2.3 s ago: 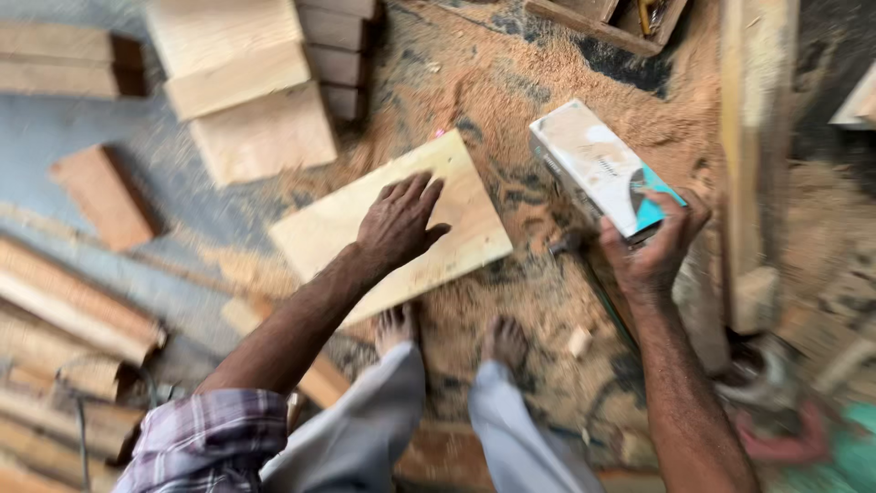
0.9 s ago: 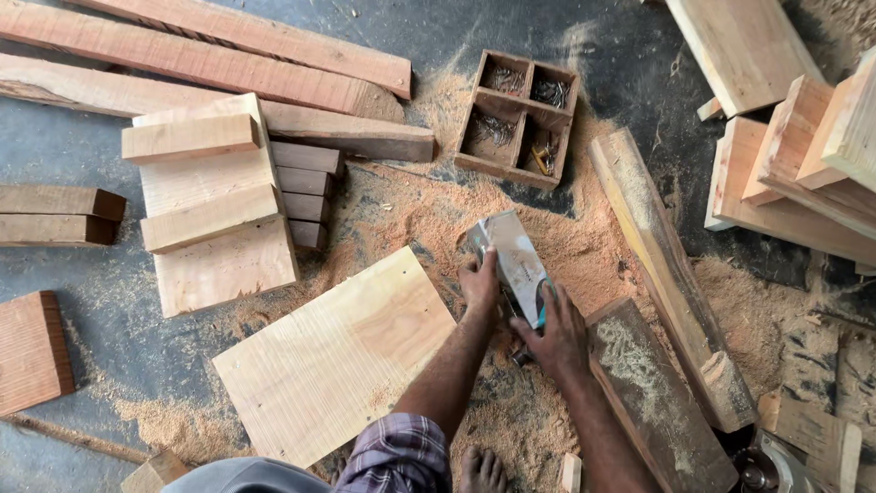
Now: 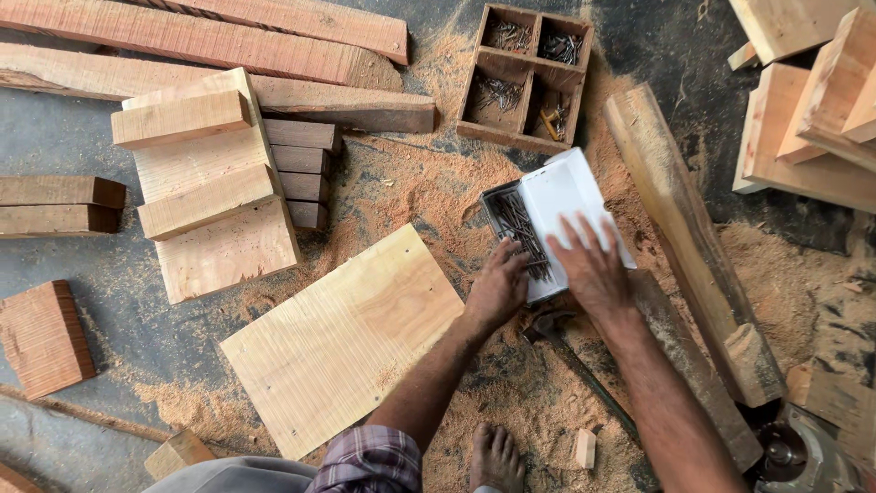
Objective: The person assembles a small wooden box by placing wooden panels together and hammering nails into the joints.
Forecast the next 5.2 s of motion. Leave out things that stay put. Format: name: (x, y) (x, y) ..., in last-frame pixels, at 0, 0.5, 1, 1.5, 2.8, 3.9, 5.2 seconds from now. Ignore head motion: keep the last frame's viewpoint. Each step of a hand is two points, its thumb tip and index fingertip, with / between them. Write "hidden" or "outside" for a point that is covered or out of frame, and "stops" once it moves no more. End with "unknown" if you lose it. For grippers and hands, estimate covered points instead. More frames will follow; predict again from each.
wooden panel with two nailed legs: (342, 340) (342, 340) (368, 323) (360, 336) (343, 342) stops
claw hammer: (584, 370) (584, 370) (584, 370) (584, 370) (466, 299) (517, 285) (501, 242)
iron nail: hidden hidden (556, 268) (500, 320) (433, 263) (449, 260) hidden
left hand: (528, 278)/(526, 253) (405, 231)/(395, 215) (399, 222)/(397, 219) (491, 330)/(488, 329) (430, 269)/(431, 260) (442, 267)/(445, 259) (421, 294)/(370, 245)
right hand: (578, 250)/(557, 231) (527, 238)/(533, 239) (562, 273)/(566, 268) (511, 326)/(519, 317) (484, 341)/(478, 297) (532, 358)/(541, 319) (504, 315)/(509, 266)

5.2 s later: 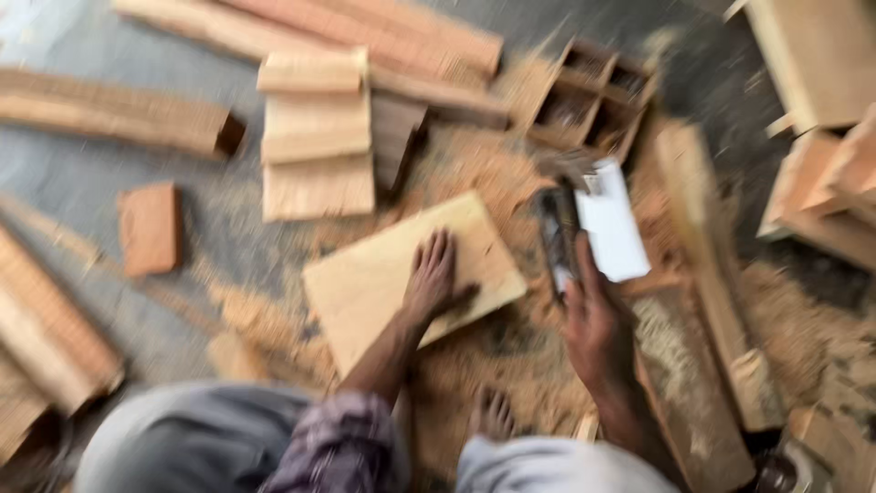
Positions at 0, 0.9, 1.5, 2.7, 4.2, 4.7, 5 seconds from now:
claw hammer: (569, 226) (558, 264) (642, 196) hidden (530, 267) (533, 270) (652, 215)
left hand: (480, 285)/(448, 232) (498, 308)/(465, 246) (492, 300)/(457, 239) (495, 288)/(457, 226) (497, 299)/(463, 234) stops
right hand: (561, 287)/(573, 243) (549, 301)/(555, 261) (606, 291)/(606, 275) (541, 306)/(547, 266) (534, 319)/(542, 283) (543, 309)/(549, 268) (609, 312)/(632, 275)

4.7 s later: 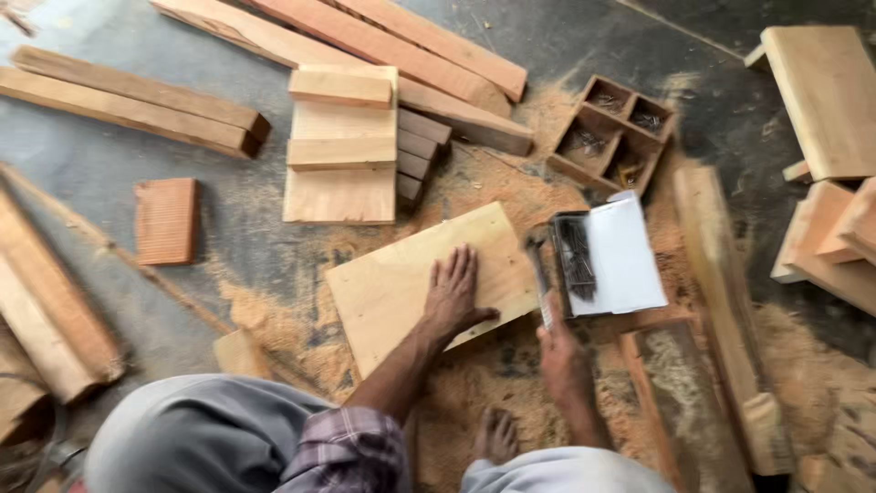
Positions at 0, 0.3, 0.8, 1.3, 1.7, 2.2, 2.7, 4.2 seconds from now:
wooden panel with two nailed legs: (433, 285) (433, 285) (433, 285) (433, 285) (433, 285) (433, 285) (433, 285) (476, 298)
claw hammer: (541, 281) (668, 237) (676, 232) (665, 276) (641, 213) (635, 227) (576, 262) (570, 412)
left hand: (500, 305)/(475, 238) (501, 308)/(476, 237) (500, 318)/(476, 244) (499, 320)/(477, 243) (491, 318)/(464, 244) (485, 304)/(464, 230) (496, 307)/(474, 231) (453, 275)/(462, 257)
right hand: (547, 320)/(557, 280) (617, 329)/(644, 294) (620, 325)/(641, 290) (590, 310)/(605, 269) (606, 316)/(625, 279) (599, 330)/(631, 297) (563, 319)/(582, 287) (603, 426)/(606, 418)

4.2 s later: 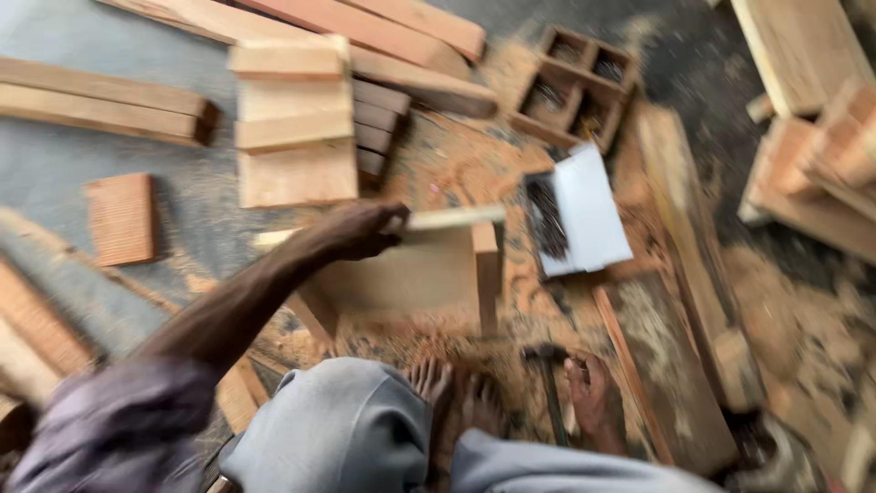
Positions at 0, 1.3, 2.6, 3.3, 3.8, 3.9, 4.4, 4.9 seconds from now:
wooden panel with two nailed legs: (390, 274) (399, 244) (489, 252) outside hidden hidden hidden hidden
plain wooden panel with a knot: (296, 118) (296, 118) (296, 118) (296, 118) (296, 118) (296, 118) (269, 99) (338, 200)
short orange wooden block: (286, 59) (286, 59) (286, 59) (286, 59) (286, 59) (286, 59) (286, 59) (376, 132)
short pale wooden block: (294, 130) (294, 130) (294, 130) (294, 130) (294, 130) (294, 130) (294, 130) (325, 201)
left hand: (403, 246)/(409, 226) (340, 285)/(315, 259) (433, 271)/(408, 218) (339, 263)/(313, 221) (246, 223)/(232, 217) (254, 206)/(244, 208) (252, 169)/(271, 192) (256, 221)/(272, 247)
right hand: (568, 362)/(572, 354) (480, 302)/(480, 291) (519, 299)/(546, 263) (730, 184)/(749, 186) (628, 176)/(639, 177) (623, 168)/(633, 168) (577, 280)/(576, 270) (567, 270)/(564, 262)

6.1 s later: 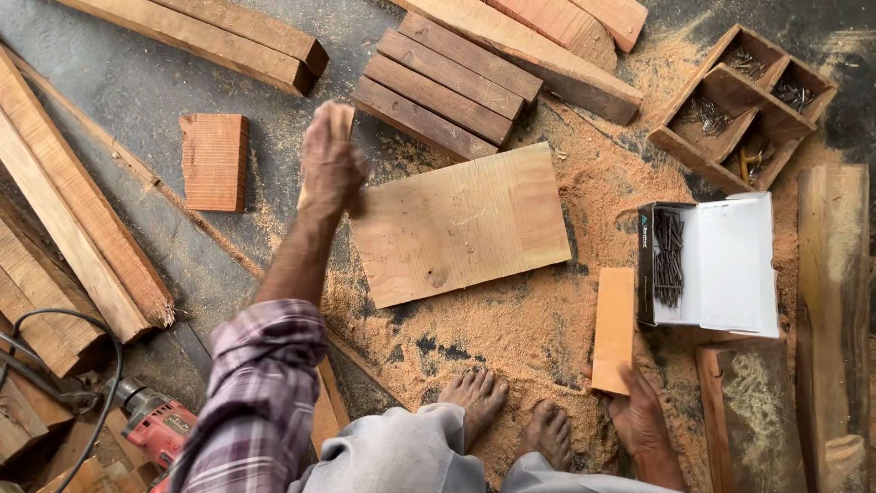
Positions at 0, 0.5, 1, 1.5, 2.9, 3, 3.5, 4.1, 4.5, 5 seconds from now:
plain wooden panel with a knot: (461, 225) (435, 222) (381, 242) (356, 232) (341, 148) (374, 171) (443, 303) (472, 325) (465, 326) (477, 327)
short orange wooden block: (613, 330) (615, 313) (566, 277) (563, 321) (547, 270) (544, 264) (570, 285) hidden hidden hidden
short pale wooden block: (326, 153) (323, 185) stops
left hand: (344, 154)/(330, 98) (423, 212)/(383, 208) (430, 249)/(411, 231) (378, 219)/(355, 216) (251, 111)/(237, 155) (306, 107)/(289, 128) (424, 225)/(412, 239) (484, 221)/(481, 218) (480, 224)/(468, 223) (495, 226)/(482, 219)
right hand: (623, 369)/(609, 356) (609, 350)/(614, 339) (583, 334)/(615, 304) (619, 328)/(596, 333) (531, 323)/(561, 287) (551, 304)/(564, 282) (556, 302)/(561, 284) (573, 322)/(569, 291) (616, 316)/(611, 304) (662, 296)/(675, 299)

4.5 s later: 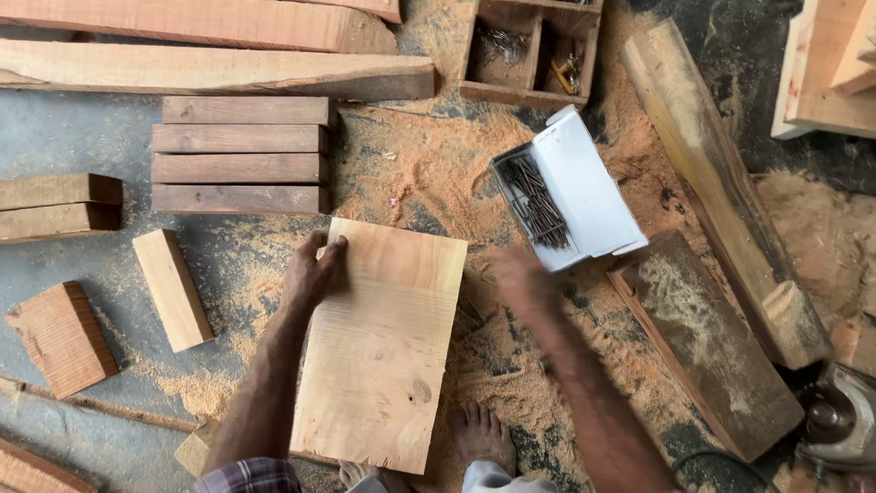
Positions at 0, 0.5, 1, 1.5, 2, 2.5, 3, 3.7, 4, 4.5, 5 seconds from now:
plain wooden panel with a knot: (379, 342) (388, 339) (386, 335) (387, 331) (385, 332) (390, 334) (390, 332) (390, 334) (388, 334) (366, 335) (342, 347)
small bunch of nails: hidden hidden (545, 199) (548, 225) (549, 225) (551, 232) (550, 227) (524, 198) (542, 227) (468, 294) (445, 266)
left hand: (338, 244)/(333, 245) (352, 240)/(343, 236) (350, 236)/(337, 240) (348, 236)/(336, 240) (345, 237)/(338, 241) (350, 237)/(341, 240) (349, 234)/(340, 238) (347, 234)/(341, 238) (348, 235)/(338, 236) (331, 239)/(321, 238) (310, 251)/(302, 250)
right hand: (502, 268)/(494, 259) (536, 228)/(550, 225) (544, 197)/(551, 199) (546, 238)/(555, 227) (549, 228)/(554, 229) (551, 237)/(558, 237) (551, 228)/(558, 233) (517, 193)/(528, 193) (553, 212)/(552, 217) (462, 309)/(471, 291) (441, 305)/(447, 281)

